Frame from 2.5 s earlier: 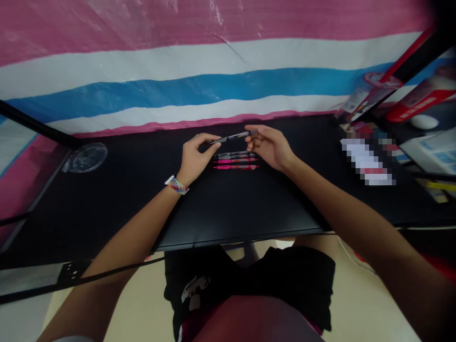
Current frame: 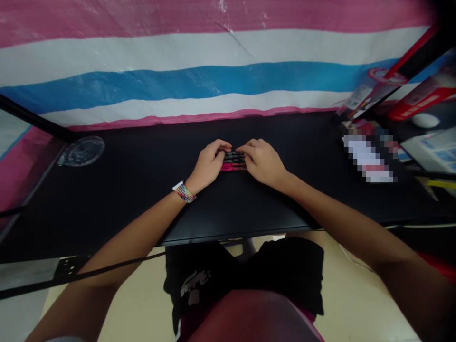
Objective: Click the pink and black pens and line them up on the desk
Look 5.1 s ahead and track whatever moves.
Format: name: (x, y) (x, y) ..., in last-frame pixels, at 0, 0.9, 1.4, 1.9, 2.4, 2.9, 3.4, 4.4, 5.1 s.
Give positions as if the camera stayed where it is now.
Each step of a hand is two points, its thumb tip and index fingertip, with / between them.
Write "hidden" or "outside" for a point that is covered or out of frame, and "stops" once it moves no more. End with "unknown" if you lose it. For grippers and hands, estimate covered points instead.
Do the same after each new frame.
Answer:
pink pen: (234, 168) (229, 170) (234, 174) (234, 144) (236, 140) (237, 138) (236, 136) (235, 134) (235, 129)
left hand: (221, 154)/(232, 150) (219, 152)/(229, 150) (229, 150)/(232, 155) (226, 144)/(227, 144) (223, 143)/(226, 140) (223, 139)/(225, 140) (223, 141)/(226, 137) (220, 138)/(216, 138) (209, 132)/(210, 128)
right hand: (249, 154)/(236, 153) (231, 170)/(233, 173) (234, 174)/(231, 175) (246, 144)/(244, 144) (249, 140)/(249, 138) (249, 139)/(249, 136) (250, 138)/(249, 135) (250, 136)/(251, 132) (260, 129)/(261, 125)

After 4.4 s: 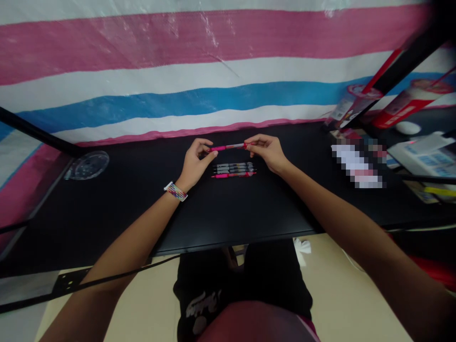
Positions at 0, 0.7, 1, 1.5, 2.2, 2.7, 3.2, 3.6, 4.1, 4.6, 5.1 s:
left hand: (217, 150)/(213, 150) (207, 145)/(208, 141) (213, 147)/(214, 155) (216, 147)/(217, 141) (214, 144)/(217, 155) (217, 149)/(220, 149) (217, 148)/(217, 144) (219, 149)/(219, 144) (219, 149)/(218, 144) (219, 149)/(218, 145) (222, 151)/(221, 148)
right hand: (245, 147)/(246, 144) (254, 141)/(254, 137) (246, 145)/(248, 142) (246, 146)/(246, 142) (244, 147)/(245, 143) (247, 147)/(246, 141) (256, 135)/(240, 135) (256, 136)/(244, 137) (258, 135)/(244, 135) (257, 133)/(243, 135) (257, 130)/(243, 135)

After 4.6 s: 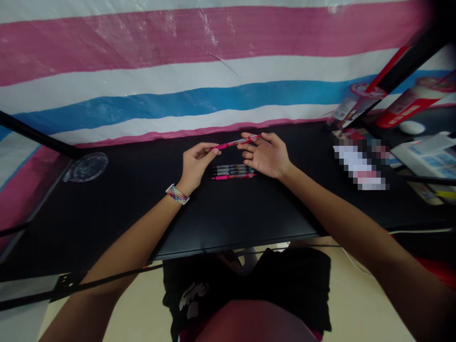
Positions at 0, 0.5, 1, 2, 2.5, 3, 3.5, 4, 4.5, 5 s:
pink pen: (237, 143) (238, 142) (234, 147) (232, 163) stops
pink pen: (234, 177) (234, 177) (234, 177) (234, 177) (227, 178) (236, 197) (228, 194) (234, 155) (233, 155) (233, 148)
left hand: (219, 150)/(218, 145) (222, 152)/(221, 148) (222, 154)/(220, 151) (222, 163)/(226, 164) (219, 160)/(224, 160) (219, 157)/(223, 160) (220, 155)/(224, 161) (223, 155)/(223, 160) (219, 148)/(212, 168) (218, 148)/(218, 153)
right hand: (258, 134)/(244, 136) (258, 131)/(244, 136) (251, 140)/(243, 143) (245, 162)/(238, 163) (232, 183)/(232, 185) (234, 188)/(230, 186) (232, 196)/(221, 193) (240, 155)/(242, 154) (240, 156)/(241, 153) (245, 149)/(245, 144)

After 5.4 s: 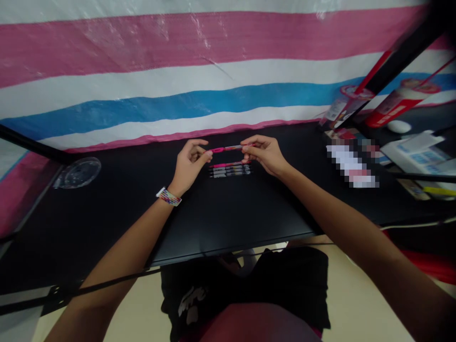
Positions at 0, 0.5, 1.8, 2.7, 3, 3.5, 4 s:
left hand: (211, 150)/(208, 151) (205, 146)/(204, 148) (211, 150)/(209, 139) (213, 153)/(213, 153) stops
right hand: (242, 148)/(243, 144) (246, 145)/(246, 140) (241, 150)/(240, 145) (240, 152)/(239, 147) (251, 141)/(231, 143) (250, 140)/(232, 139) (250, 138)/(233, 137)

